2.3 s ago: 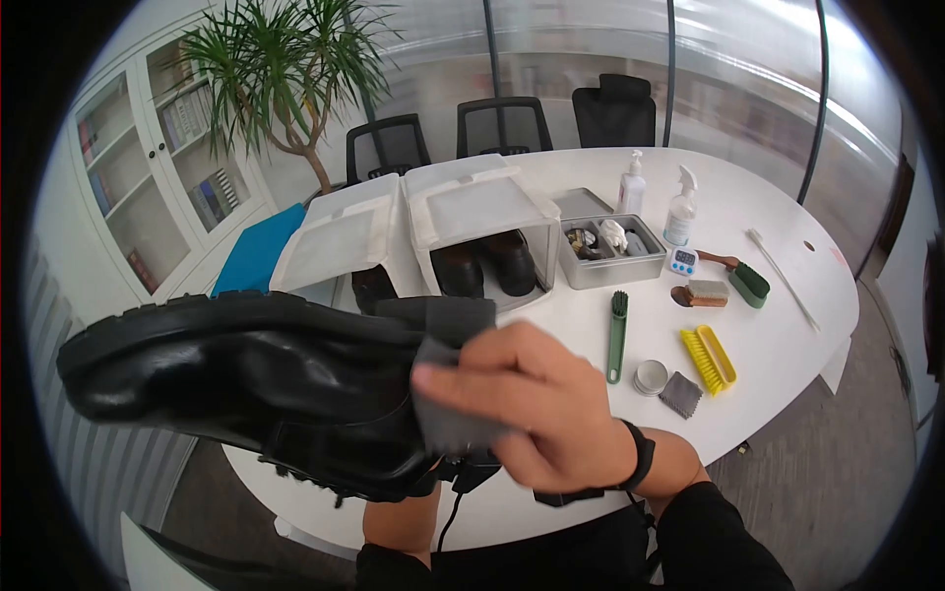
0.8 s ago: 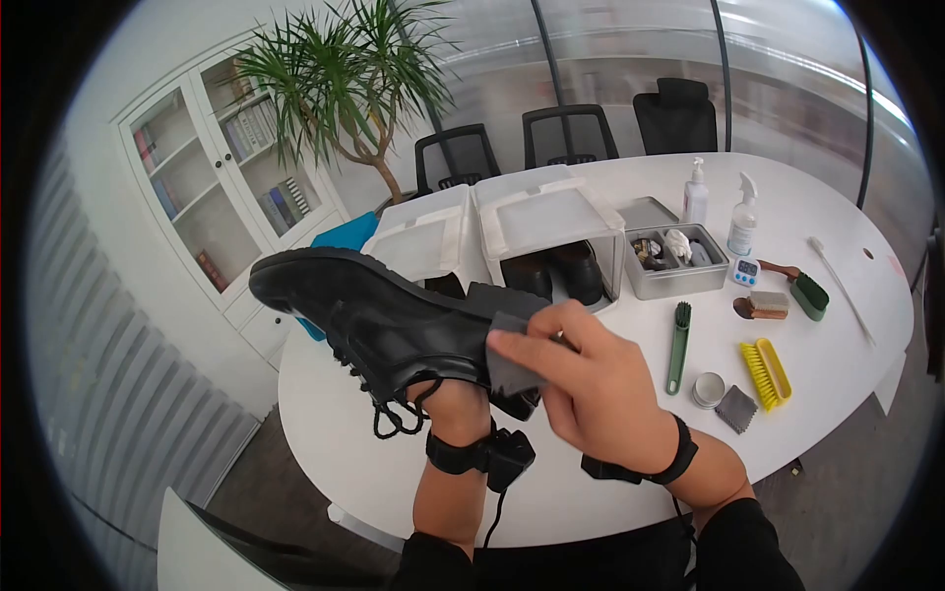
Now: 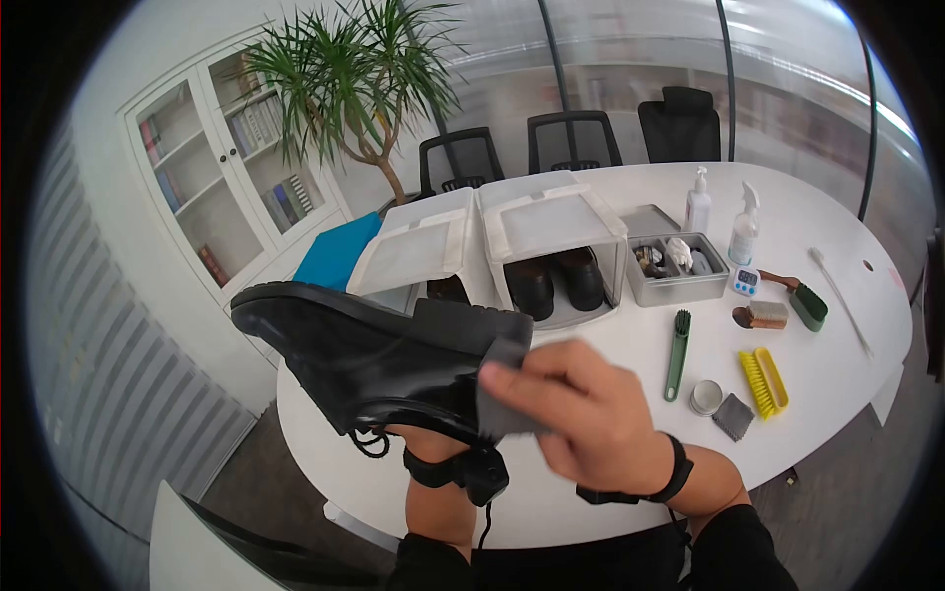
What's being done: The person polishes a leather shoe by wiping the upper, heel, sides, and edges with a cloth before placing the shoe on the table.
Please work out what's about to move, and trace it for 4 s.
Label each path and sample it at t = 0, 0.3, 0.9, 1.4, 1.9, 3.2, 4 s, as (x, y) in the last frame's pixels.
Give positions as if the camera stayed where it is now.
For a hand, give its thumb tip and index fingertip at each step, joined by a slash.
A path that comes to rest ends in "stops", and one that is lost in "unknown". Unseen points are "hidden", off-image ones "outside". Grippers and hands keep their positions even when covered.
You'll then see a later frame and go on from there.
black leather lace-up shoe: (381, 359) (385, 356) (401, 360) (395, 362) (394, 364) (469, 357) (461, 338)
grey polishing cloth: (505, 393) (525, 358) (484, 440) (490, 430) (511, 394) (499, 495) (496, 513)
left hand: (333, 404)/(401, 326) (330, 388)/(382, 320) (344, 380)/(394, 328) (346, 380)/(395, 328) (357, 388)/(401, 334) (447, 333)/(462, 281) (472, 385)/(462, 328)
right hand: (538, 405)/(492, 371) (552, 374)/(503, 345) (507, 447)/(452, 436) (515, 436)/(461, 421) (544, 400)/(487, 375) (499, 484)/(464, 486) (480, 488)/(468, 502)

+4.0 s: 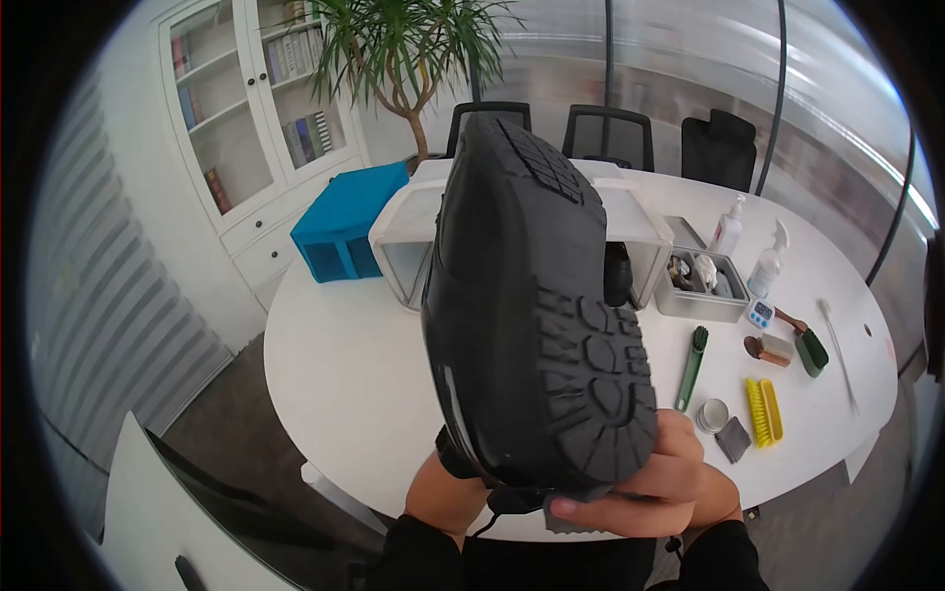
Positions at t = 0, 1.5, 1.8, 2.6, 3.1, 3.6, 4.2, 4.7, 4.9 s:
black leather lace-up shoe: (529, 310) (518, 309) (504, 306) (513, 303) (500, 299) (495, 297) (524, 296) (560, 292) (558, 279)
grey polishing cloth: (570, 514) (625, 407) (542, 444) (553, 423) (570, 399) (588, 391) (583, 368) (593, 389) (600, 345)
left hand: (537, 365)/(526, 300) (578, 359)/(571, 321) (569, 353)/(563, 315) (550, 327)/(538, 287) (547, 313)/(534, 270) (525, 331)/(511, 289) (558, 343)/(545, 299) (590, 389)/(594, 354) (586, 339)/(590, 300)
right hand: (542, 483)/(552, 504) (625, 420)/(593, 380) (553, 472)/(513, 434) (575, 433)/(521, 413) (598, 411)/(547, 378) (607, 404)/(572, 365) (603, 394)/(568, 350) (593, 394)/(578, 363) (618, 357)/(598, 319)

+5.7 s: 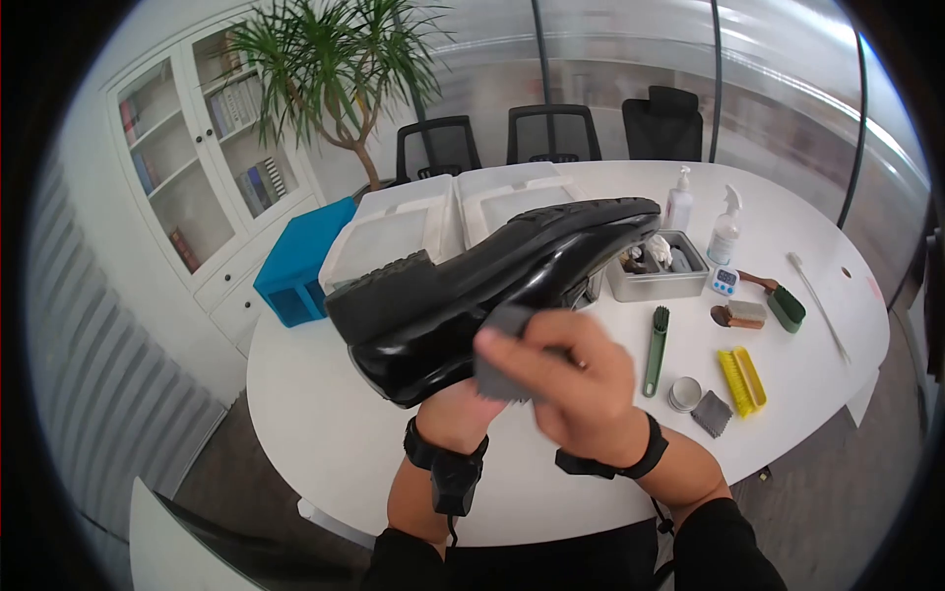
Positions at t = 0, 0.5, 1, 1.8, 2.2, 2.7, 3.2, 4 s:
black leather lace-up shoe: (477, 298) (456, 299) (470, 296) (479, 310) (461, 322) (447, 323) (455, 315) (453, 315)
grey polishing cloth: (506, 356) (585, 269) (618, 261) (656, 251) (604, 294) (580, 313) (541, 356) (526, 369)
left hand: (469, 327)/(493, 293) (393, 297)/(452, 250) (365, 309)/(444, 256) (384, 322)/(461, 272) (450, 338)/(490, 287) (403, 334)/(455, 278) (426, 337)/(474, 290) (459, 347)/(481, 306)
right hand: (533, 365)/(489, 337) (608, 299)/(579, 240) (641, 291)/(615, 230) (657, 291)/(647, 218) (620, 325)/(587, 269) (606, 332)/(565, 281) (577, 370)/(517, 332) (552, 383)/(505, 340)

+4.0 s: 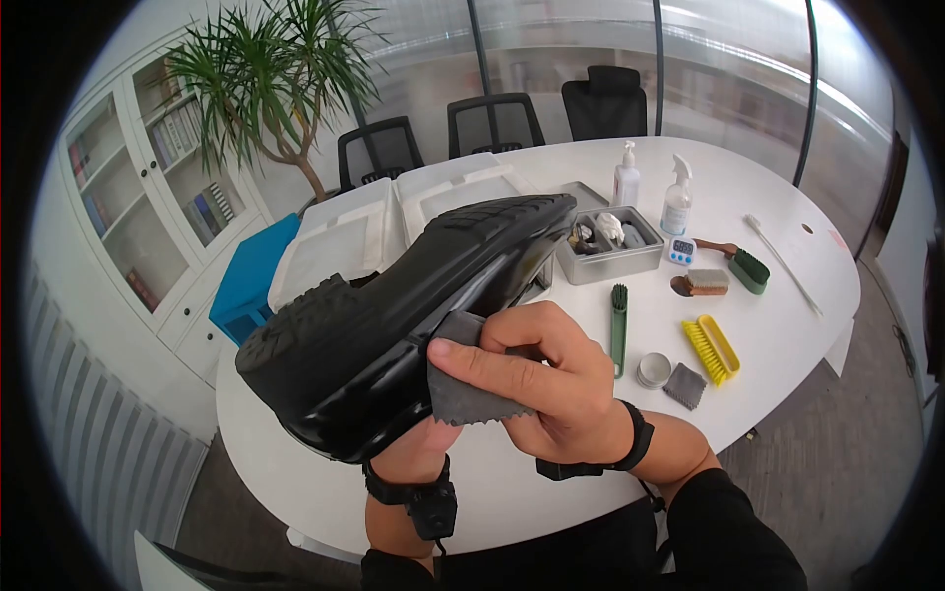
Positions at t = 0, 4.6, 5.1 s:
grey polishing cloth: (468, 375) (453, 396) (454, 396)
right hand: (501, 384)/(437, 349) (475, 400)/(417, 374) (474, 399)/(416, 374)

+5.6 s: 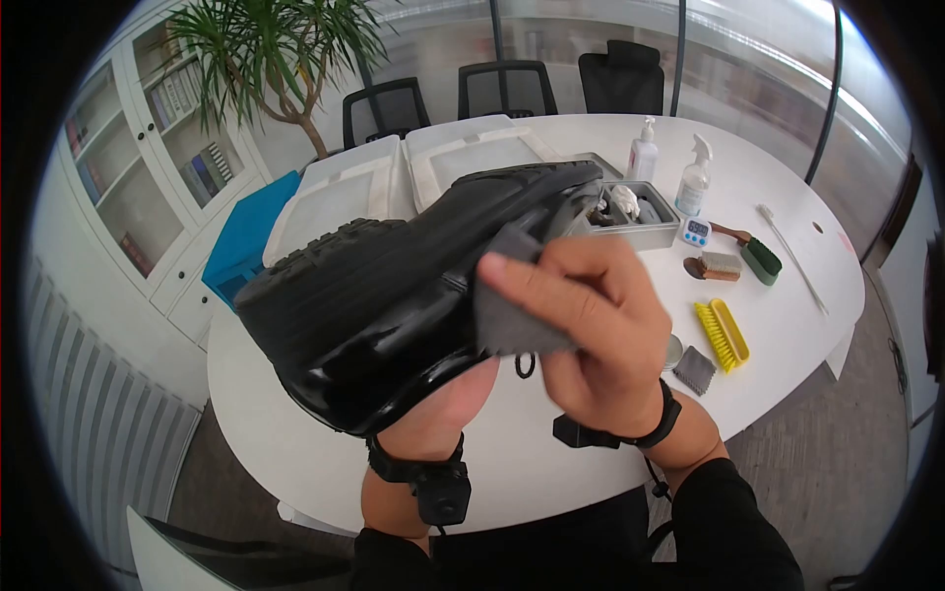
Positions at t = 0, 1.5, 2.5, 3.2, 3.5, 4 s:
black leather lace-up shoe: (402, 295) (401, 279) (420, 280) (380, 285) (369, 287) (415, 265)
grey polishing cloth: (514, 298) (543, 250) (557, 238) (501, 323) (492, 345) (491, 356)
left hand: (394, 307)/(439, 243) (364, 289)/(416, 235) (404, 282)/(432, 234) (342, 325)/(379, 243) (343, 338)/(377, 246) (324, 301)/(402, 236)
right hand: (550, 314)/(492, 265) (578, 278)/(528, 228) (579, 274)/(556, 224) (557, 338)/(497, 289) (538, 342)/(490, 303) (539, 348)/(485, 312)

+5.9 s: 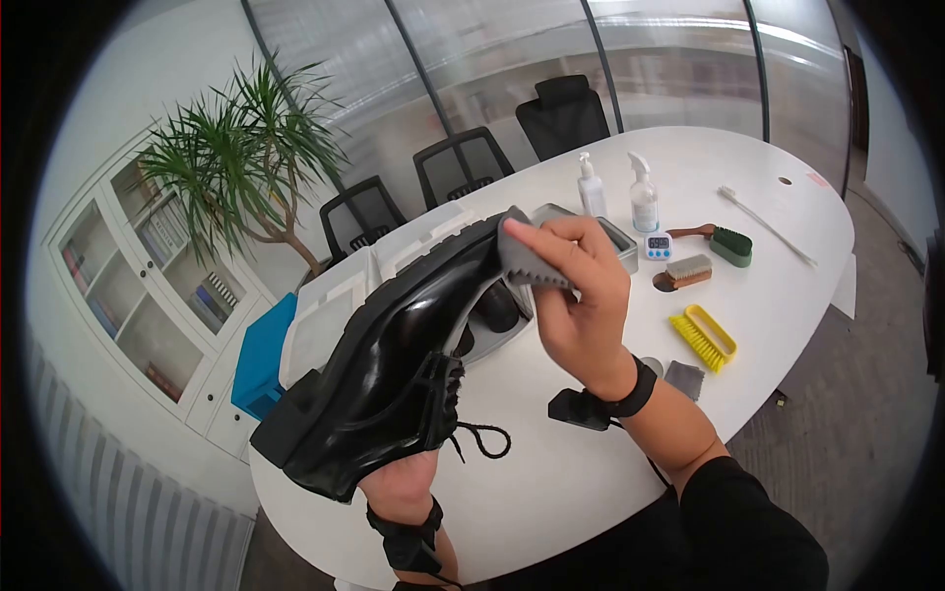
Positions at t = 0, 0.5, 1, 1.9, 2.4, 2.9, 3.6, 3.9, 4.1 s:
black leather lace-up shoe: hidden (378, 371) (372, 377) (366, 395) (368, 393) (373, 388) stops
grey polishing cloth: (524, 254) (529, 259) (520, 271) (483, 324) (471, 350) (448, 384) (444, 391) (439, 400) (440, 400)
right hand: (543, 282)/(509, 228) (546, 286)/(507, 231) (537, 297)/(499, 241) (510, 342)/(459, 289) (507, 366)/(441, 319) (485, 389)/(422, 356) (482, 404)/(423, 359) (477, 408)/(414, 372) (477, 410)/(416, 372)

